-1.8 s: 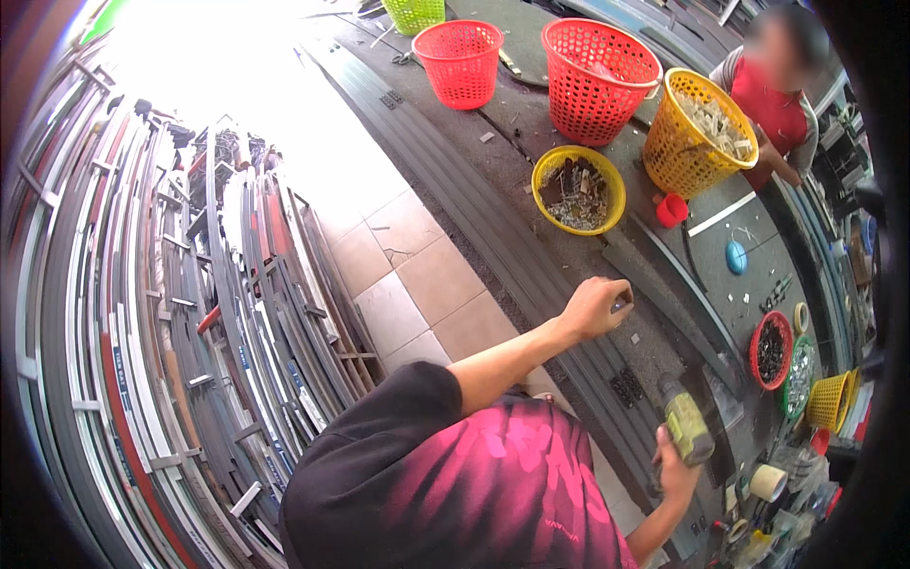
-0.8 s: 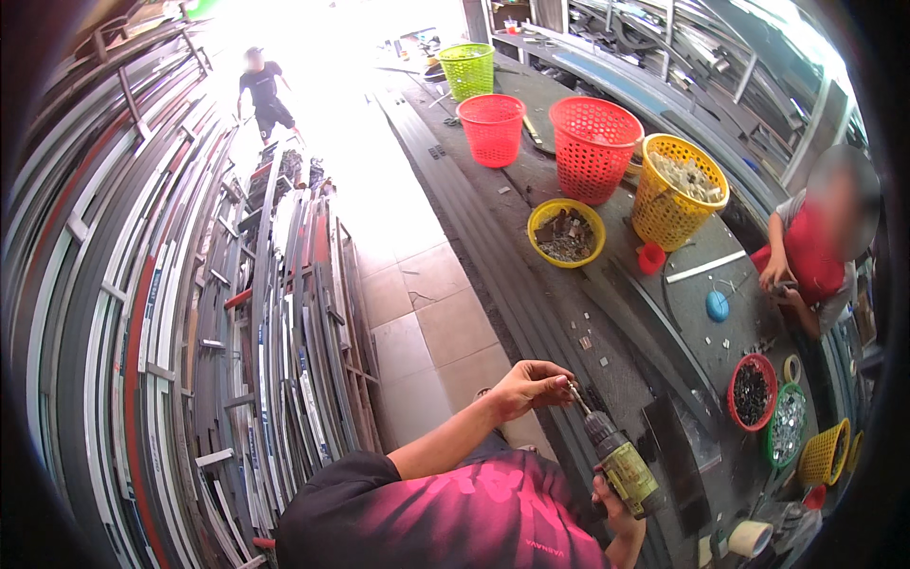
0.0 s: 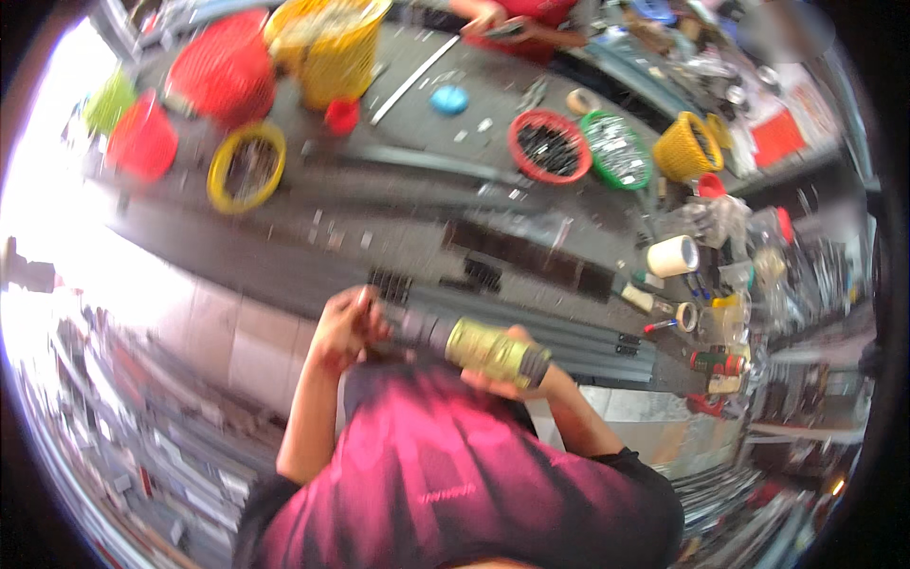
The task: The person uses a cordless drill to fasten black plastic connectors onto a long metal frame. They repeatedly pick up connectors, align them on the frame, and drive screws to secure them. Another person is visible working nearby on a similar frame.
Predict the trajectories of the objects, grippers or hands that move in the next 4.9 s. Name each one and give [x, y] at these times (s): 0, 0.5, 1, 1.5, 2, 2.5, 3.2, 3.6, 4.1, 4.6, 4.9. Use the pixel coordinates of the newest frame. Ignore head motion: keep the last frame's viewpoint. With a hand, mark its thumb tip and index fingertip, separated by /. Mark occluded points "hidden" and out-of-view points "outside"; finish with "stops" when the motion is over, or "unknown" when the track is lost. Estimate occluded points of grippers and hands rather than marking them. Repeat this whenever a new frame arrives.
green cordless drill: [481, 347] [496, 310] [472, 305] [461, 299] [422, 311] [397, 294] [467, 261] [466, 270] [481, 294] [450, 300] [447, 326]
left hand: [361, 291]/[375, 298] [390, 311]/[390, 285] [388, 312]/[388, 288] [387, 312]/[389, 291] [389, 316]/[391, 292] [391, 315]/[390, 297] [366, 292]/[359, 270] [335, 235]/[329, 229] [346, 224]/[358, 224] [331, 232]/[348, 232] [337, 231]/[351, 231]
right hand: [465, 379]/[459, 357] [480, 344]/[476, 328] [459, 338]/[460, 325] [454, 333]/[451, 314] [446, 333]/[443, 298] [423, 298]/[416, 273] [462, 289]/[470, 276] [457, 297]/[463, 283] [453, 321]/[451, 305] [438, 337]/[440, 319] [434, 353]/[447, 331]

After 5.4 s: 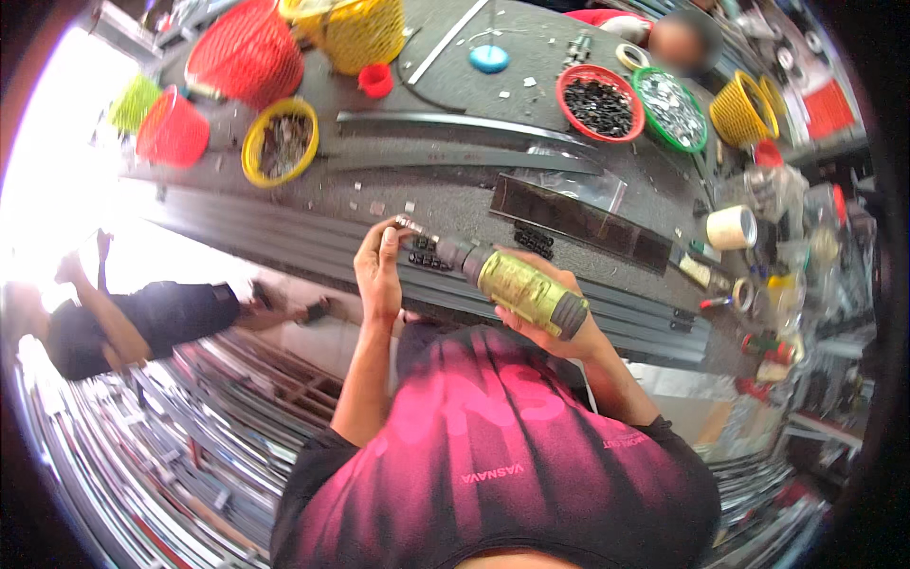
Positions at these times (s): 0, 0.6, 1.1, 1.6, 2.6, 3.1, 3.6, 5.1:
green cordless drill: [520, 287] [501, 257] [484, 245] [434, 246] [476, 211] [479, 201] [475, 198] [309, 183]
small metal screw: [397, 220] [420, 245] hidden hidden hidden hidden hidden hidden
left hand: [395, 235]/[403, 218] [442, 272]/[440, 241] [445, 274]/[443, 244] [451, 281]/[444, 246] [440, 266]/[435, 234] [320, 159]/[324, 155] [324, 156]/[328, 147] [176, 207]/[180, 231]
right hand: [498, 310]/[494, 255] [495, 285]/[472, 229] [483, 275]/[452, 222] [456, 264]/[407, 223] [499, 244]/[444, 195] [488, 238]/[462, 188] [462, 240]/[473, 206] [307, 226]/[302, 162]

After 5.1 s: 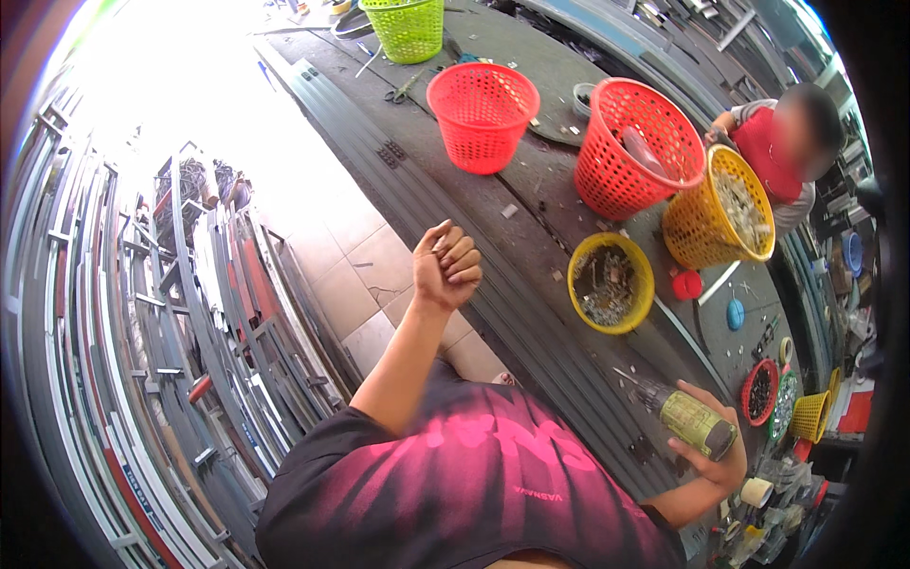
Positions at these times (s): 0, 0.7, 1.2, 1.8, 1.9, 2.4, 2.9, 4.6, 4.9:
green cordless drill: [688, 418] [519, 218] [507, 216] [512, 231] [506, 234] [405, 223] [360, 215] [406, 135] [405, 124]
small metal screw: hidden hidden hidden hidden hidden [396, 147] [374, 156] hidden hidden
left hand: [448, 219]/[437, 254] [427, 123]/[413, 135] [420, 130]/[427, 133] [404, 124]/[404, 125] [397, 137]/[400, 140] [396, 139]/[405, 140] [371, 151]/[378, 152] [405, 168]/[411, 163] [406, 167]/[412, 161]
right hand: [668, 444]/[682, 384] [501, 239]/[522, 202] [482, 232]/[512, 199] [485, 242]/[518, 206] [479, 245]/[512, 206] [379, 226]/[423, 189] [342, 222]/[381, 181] [393, 153]/[406, 139] [395, 141]/[410, 137]

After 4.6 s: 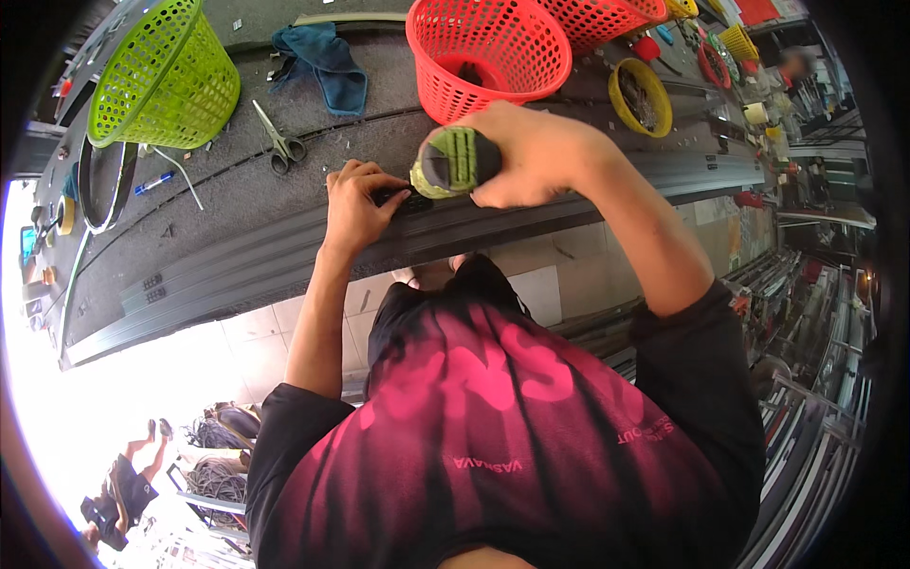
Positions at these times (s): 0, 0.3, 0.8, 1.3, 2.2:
green cordless drill: [452, 162] [426, 153] [493, 167] [582, 243] [512, 218]
left hand: [406, 195]/[400, 185] [405, 193]/[397, 183] [406, 196]/[402, 184] [346, 165]/[343, 156] [332, 189]/[344, 179]
right hand: [487, 193]/[453, 166] [470, 182]/[448, 158] [531, 206]/[454, 145] [556, 277]/[554, 198] [492, 249]/[483, 183]

